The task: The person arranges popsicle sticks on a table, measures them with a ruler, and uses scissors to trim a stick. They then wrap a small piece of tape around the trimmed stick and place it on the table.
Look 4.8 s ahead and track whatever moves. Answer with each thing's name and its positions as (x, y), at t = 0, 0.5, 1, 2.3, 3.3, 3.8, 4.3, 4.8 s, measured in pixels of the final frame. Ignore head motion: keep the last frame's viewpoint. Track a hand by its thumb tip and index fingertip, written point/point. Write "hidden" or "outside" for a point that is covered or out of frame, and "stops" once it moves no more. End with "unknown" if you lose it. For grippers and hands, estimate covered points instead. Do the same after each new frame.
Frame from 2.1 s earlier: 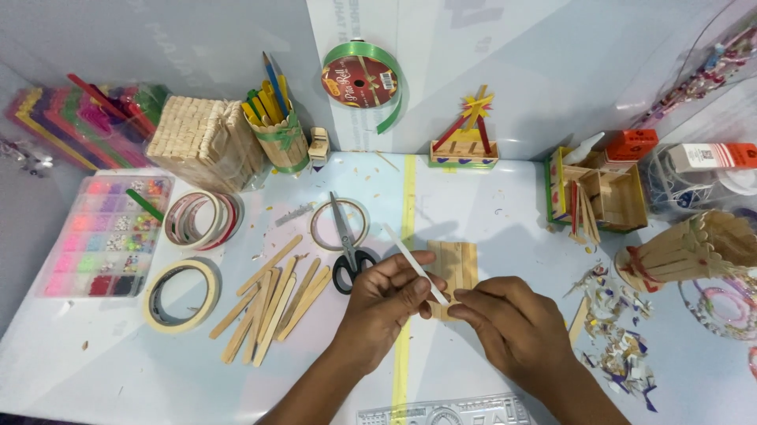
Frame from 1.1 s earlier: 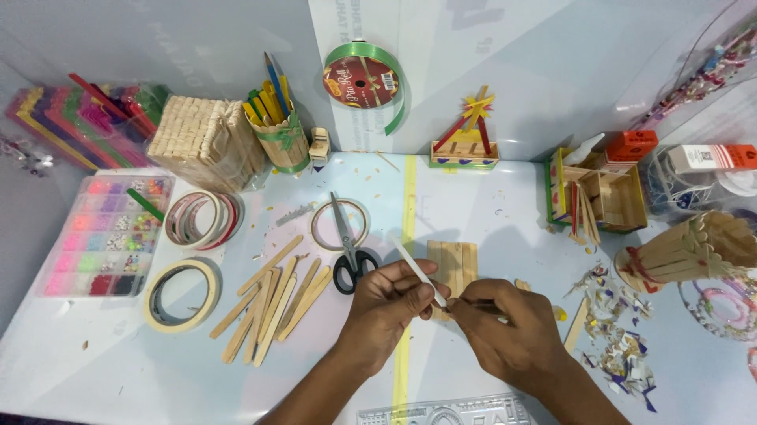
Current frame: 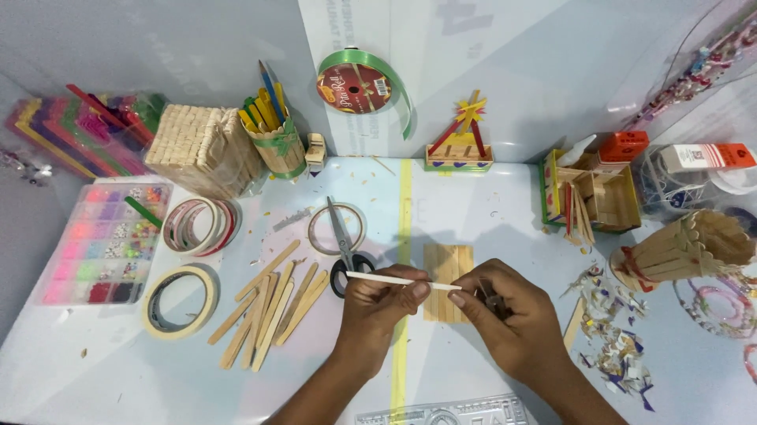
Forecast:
popsicle stick covered with white tape: (403, 281) (444, 308) (429, 296) (441, 309) (437, 302) stops
small metal cutter blade: (487, 294) (510, 296) hidden (490, 280) (493, 302) (494, 296) (488, 292) (490, 291)
left hand: (426, 290)/(423, 279) (447, 314)/(457, 307) (435, 296)/(452, 273) (444, 312)/(464, 289) (440, 305)/(461, 284) stops
right hand: (457, 293)/(457, 300) (473, 297)/(480, 309) (487, 288)/(474, 249) (479, 277)/(480, 277) (472, 298)/(471, 294) (477, 291)/(478, 286) stops

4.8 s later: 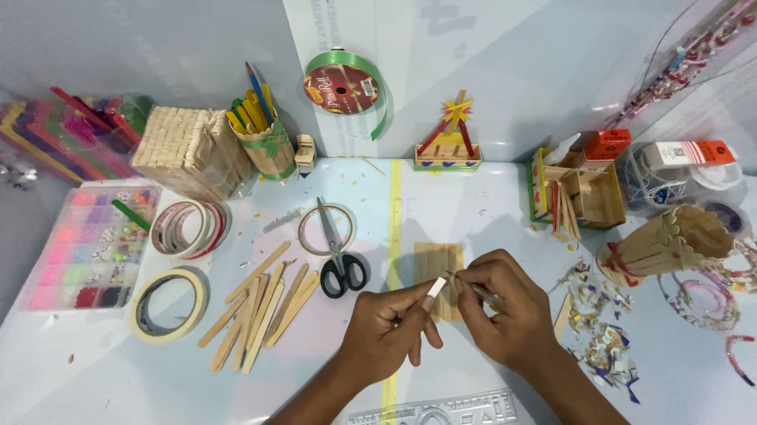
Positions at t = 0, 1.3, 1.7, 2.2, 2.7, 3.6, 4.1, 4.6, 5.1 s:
popsicle stick covered with white tape: (427, 301) (426, 298) (416, 295) (421, 317) stops
small metal cutter blade: (477, 288) (468, 300) (476, 284) (461, 298) (461, 298) (455, 296) (453, 298) (462, 312) (465, 310)
left hand: (428, 305)/(448, 282) (428, 299)/(448, 283) (422, 291)/(437, 283) (424, 292)/(432, 288) (427, 291)/(435, 292) (423, 291)/(431, 284) stops
right hand: (465, 283)/(462, 280) (447, 293)/(446, 294) (467, 285)/(460, 270) (442, 299)/(438, 290) (440, 299)/(440, 292) (437, 297)/(436, 283) (439, 298)/(438, 284) (440, 297)/(436, 279) (442, 295)/(443, 280)

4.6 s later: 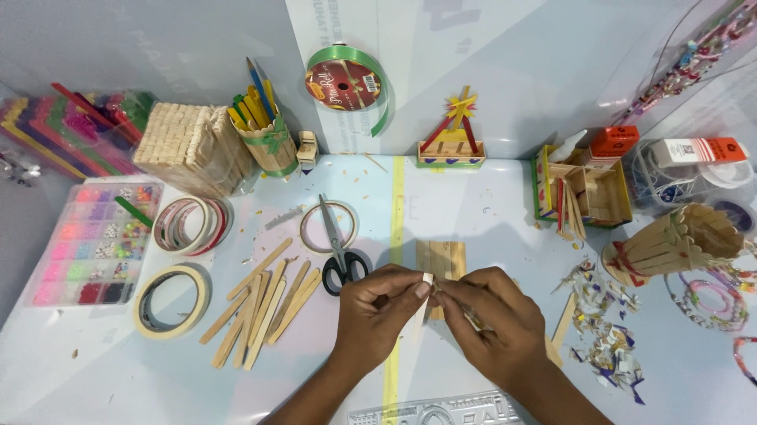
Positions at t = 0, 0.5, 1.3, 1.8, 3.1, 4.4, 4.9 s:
popsicle stick covered with white tape: (420, 315) (418, 315) (413, 320) (418, 307) (415, 305) (435, 316) (436, 316)
small metal cutter blade: (464, 311) (467, 309) (463, 308) (478, 296) (477, 296) (461, 297) (462, 297)
right hand: (442, 296)/(438, 277) (444, 294)/(445, 279) (444, 294)/(441, 281) (460, 279)/(459, 268) (454, 282)/(450, 272) (444, 296)/(441, 286) (444, 295)/(438, 282)

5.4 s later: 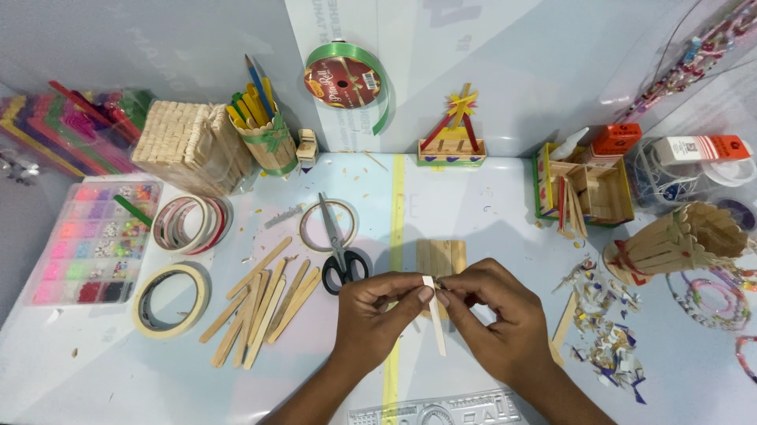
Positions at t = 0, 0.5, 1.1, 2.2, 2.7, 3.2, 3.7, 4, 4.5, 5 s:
popsicle stick covered with white tape: (435, 315) (433, 315) (434, 315) (431, 316) (431, 315) (431, 315) (430, 315) (427, 321) (424, 323) (419, 322)
small metal cutter blade: (461, 296) (461, 298) (461, 300) hidden hidden hidden hidden hidden (462, 303) (479, 303)

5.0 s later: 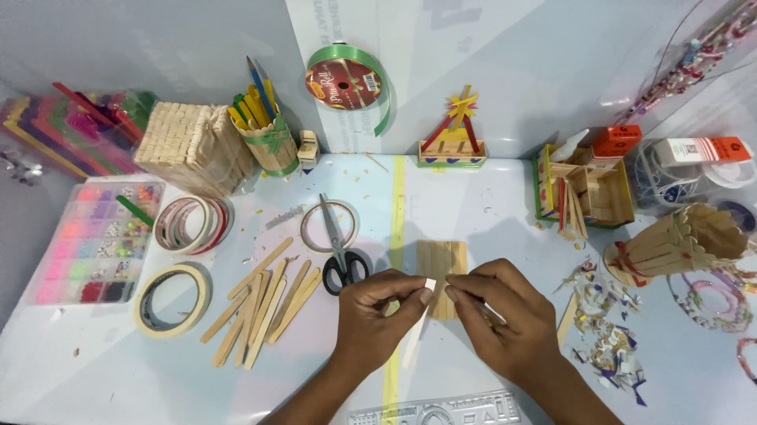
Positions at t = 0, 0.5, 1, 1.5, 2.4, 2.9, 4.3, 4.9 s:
popsicle stick covered with white tape: (419, 322) (425, 298) (424, 299) (424, 298) (424, 294) stops
right hand: (453, 292)/(450, 278) (455, 292)/(447, 280) (453, 292)/(446, 282) (454, 295)/(446, 282) (461, 293)/(441, 288) (449, 298)/(443, 282) (443, 297)/(436, 291) (456, 288)/(452, 274)

